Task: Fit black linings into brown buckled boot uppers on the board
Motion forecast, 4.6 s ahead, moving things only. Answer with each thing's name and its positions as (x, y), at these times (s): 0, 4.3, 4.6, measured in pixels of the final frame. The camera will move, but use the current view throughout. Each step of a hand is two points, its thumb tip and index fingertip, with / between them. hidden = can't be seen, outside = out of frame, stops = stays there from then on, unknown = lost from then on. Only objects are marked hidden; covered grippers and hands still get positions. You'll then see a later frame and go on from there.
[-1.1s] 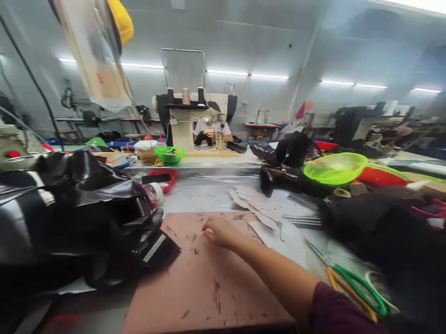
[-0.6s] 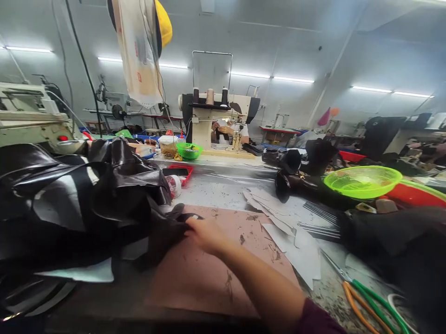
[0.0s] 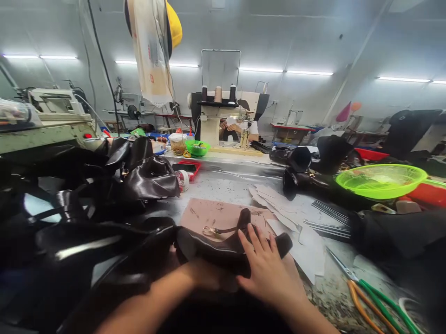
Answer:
brown buckled boot upper: (226, 248) hidden (214, 237)
right hand: (242, 276)/(241, 233) (160, 276)/(146, 236) (259, 256)/(254, 231)

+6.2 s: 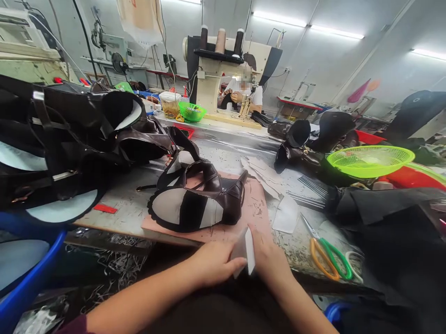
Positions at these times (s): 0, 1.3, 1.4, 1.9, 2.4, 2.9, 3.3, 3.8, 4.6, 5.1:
brown buckled boot upper: (201, 202) (220, 193) (220, 192) (219, 195) (221, 194) (232, 192) (220, 198) (207, 198) (206, 202) (226, 189)
light grey stiffener piece: (245, 250) (226, 215) (224, 216) (224, 218) (223, 217) (236, 213) (242, 235) (257, 289) (277, 244) (225, 210)
left hand: (240, 255)/(241, 247) (225, 247)/(219, 216) (226, 246)/(220, 218) (224, 244)/(218, 219) (239, 259)/(237, 222) (248, 247)/(246, 220) (230, 221)/(234, 207) (223, 205)/(223, 193) (238, 233)/(234, 217) (237, 251)/(231, 219)

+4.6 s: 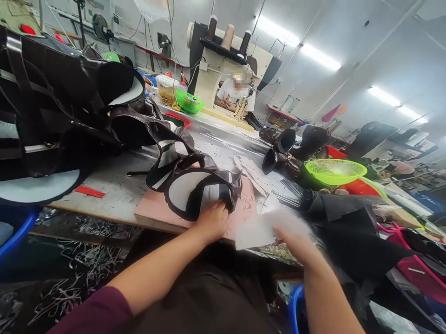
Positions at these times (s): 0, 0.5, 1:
brown buckled boot upper: (203, 190) (225, 180) (223, 180)
light grey stiffener piece: (268, 229) (225, 198) (224, 198)
left hand: (231, 221)/(228, 207) (229, 237)/(225, 209) (222, 231)/(217, 204)
right hand: (271, 224)/(267, 226) (228, 202)/(224, 187) (232, 200)/(230, 184)

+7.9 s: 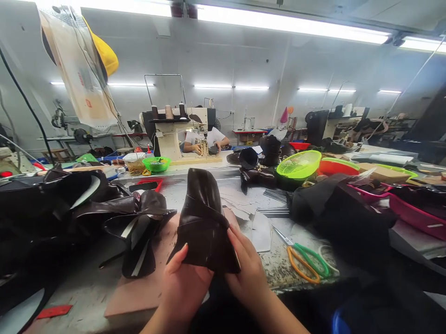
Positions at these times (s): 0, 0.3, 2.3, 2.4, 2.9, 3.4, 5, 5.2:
brown buckled boot upper: (204, 225) (199, 227) (196, 240) (196, 239) (211, 225) (214, 224) (205, 229) (201, 237)
left hand: (194, 244)/(201, 225) (187, 247)/(198, 227) (201, 284)/(205, 262) (203, 281)/(209, 257) (213, 272)/(213, 255) (226, 279)/(223, 253) unknown
right hand: (228, 257)/(228, 230) (227, 269)/(218, 243) unknown

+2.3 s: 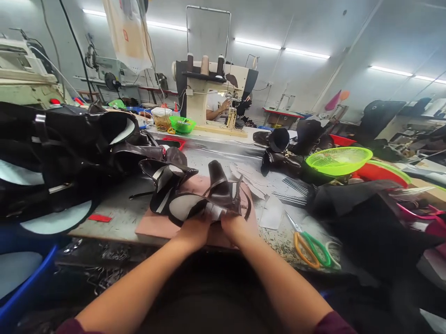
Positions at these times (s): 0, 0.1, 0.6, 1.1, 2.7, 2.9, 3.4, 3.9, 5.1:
brown buckled boot upper: (213, 198) (211, 198) (226, 190) (229, 191) (220, 192) (216, 197) (214, 194) (214, 193) (228, 184)
left hand: (211, 232)/(217, 217) (213, 230)/(221, 214) (222, 227)/(224, 214) (231, 235)/(231, 216) unknown

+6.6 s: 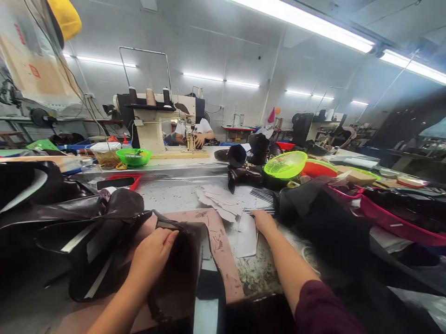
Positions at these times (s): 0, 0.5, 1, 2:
brown buckled boot upper: (185, 264) (187, 273) (185, 280) (159, 282)
thin black strip: (258, 212) (252, 213) (255, 211) (234, 286)
left hand: (175, 231)/(175, 237) (177, 278)/(180, 267) (162, 290)/(166, 278) (177, 315)/(189, 323)
right hand: (251, 215)/(250, 212) (253, 218)/(254, 215) (258, 211)/(259, 210) (183, 306)/(180, 320)

